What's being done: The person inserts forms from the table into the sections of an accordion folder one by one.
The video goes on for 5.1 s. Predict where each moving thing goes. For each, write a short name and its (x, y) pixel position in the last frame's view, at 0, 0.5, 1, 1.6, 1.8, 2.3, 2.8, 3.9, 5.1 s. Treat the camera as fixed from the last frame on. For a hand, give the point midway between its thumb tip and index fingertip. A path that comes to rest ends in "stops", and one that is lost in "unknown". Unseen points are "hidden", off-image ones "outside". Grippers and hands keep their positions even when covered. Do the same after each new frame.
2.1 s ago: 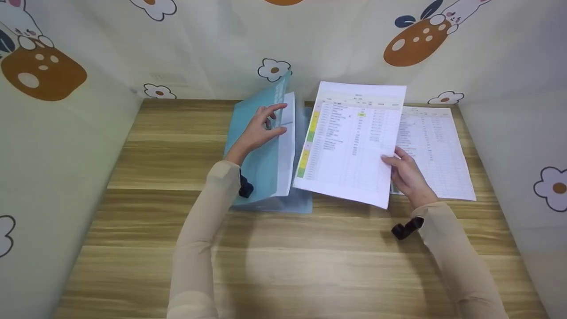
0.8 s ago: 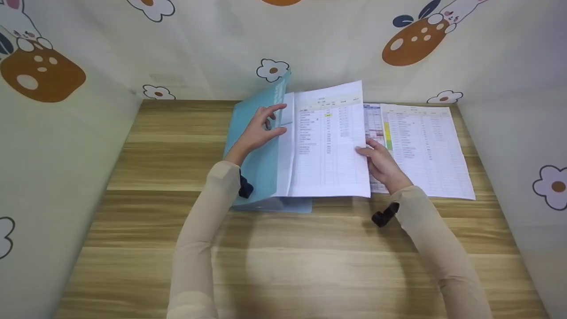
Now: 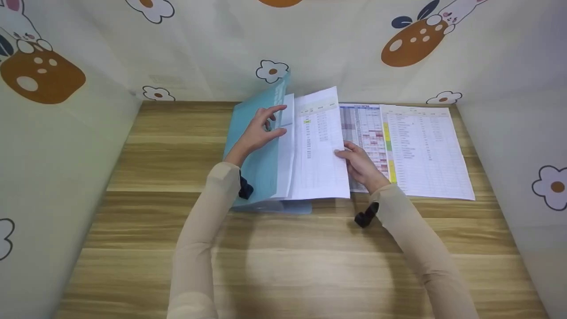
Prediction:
white form with yellow-green stripe: (314, 146) (311, 147) (308, 149) (307, 149) (307, 149) (303, 149) (299, 148) (297, 149) hidden
right hand: (332, 150) (323, 151) (314, 154) (322, 157) (321, 158) (311, 158) (301, 160) (299, 162) (390, 146)

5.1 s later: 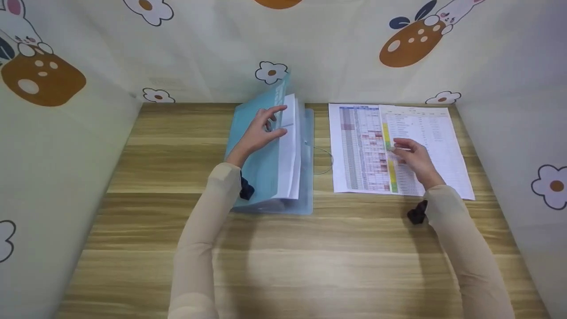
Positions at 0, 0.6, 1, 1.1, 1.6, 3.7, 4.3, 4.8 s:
white form with yellow-green stripe: (428, 149) (428, 149) (428, 149) (426, 151) (425, 150) (412, 153) (385, 159) (372, 158)
right hand: (389, 146) (435, 154) unknown

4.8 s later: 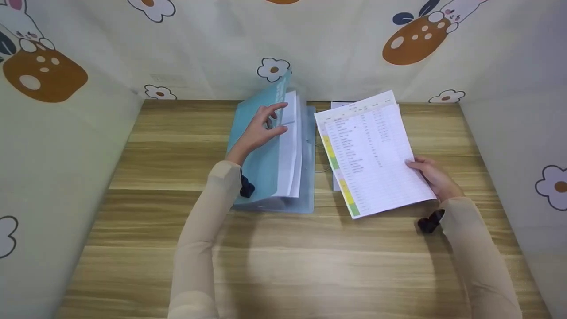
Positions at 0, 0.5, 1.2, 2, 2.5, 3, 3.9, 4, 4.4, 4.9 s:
white form with yellow-green stripe: (374, 155) (367, 155) (361, 154) (348, 146) (342, 144) (336, 146) (324, 149) (323, 149) (321, 151) (318, 150)
right hand: (400, 163) (394, 162) (390, 160) (373, 155) (366, 154) (360, 156) (342, 160) (341, 161) (335, 162) (327, 162)

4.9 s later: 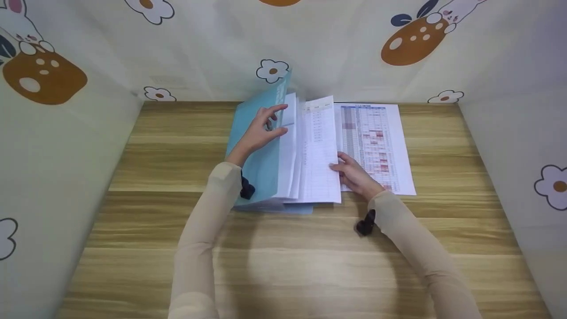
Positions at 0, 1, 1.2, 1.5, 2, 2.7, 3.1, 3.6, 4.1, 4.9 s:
white form with yellow-green stripe: (317, 152) (315, 151) (313, 152) (311, 153) (308, 153) (306, 155) (304, 155) (300, 156) (298, 156) hidden
right hand: (326, 163) (320, 162) (317, 163) (312, 164) (306, 167) (309, 170) (306, 173) (300, 172) (297, 172) (316, 165)

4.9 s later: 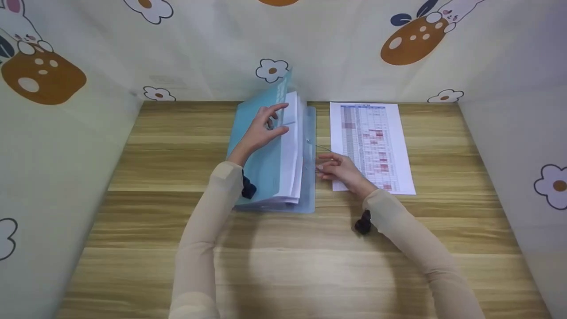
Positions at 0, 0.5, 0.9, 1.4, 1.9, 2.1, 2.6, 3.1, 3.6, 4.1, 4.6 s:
white form with red and blue table: (370, 146) (370, 146) (370, 146) (370, 146) (372, 146) (373, 147) (374, 147) (371, 147) (382, 143) (386, 142) (377, 154)
right hand: (316, 165) (347, 151) (377, 144) (396, 150) (398, 152) (399, 153) (399, 154) (401, 154) (411, 154) (413, 154) (402, 161)

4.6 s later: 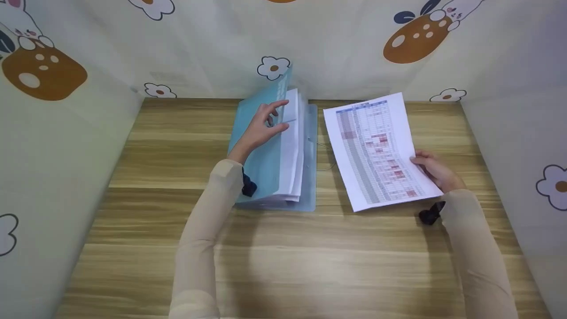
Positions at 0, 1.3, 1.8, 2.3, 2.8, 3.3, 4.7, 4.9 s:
white form with red and blue table: (379, 152) (366, 154) stops
light blue accordion folder: (270, 151) (270, 151) (272, 153) (275, 154) (276, 156) (276, 157) (276, 157) (281, 158)
right hand: (404, 160) (391, 159) (392, 159) (392, 159) (392, 159) (393, 159) (395, 174) (396, 175)

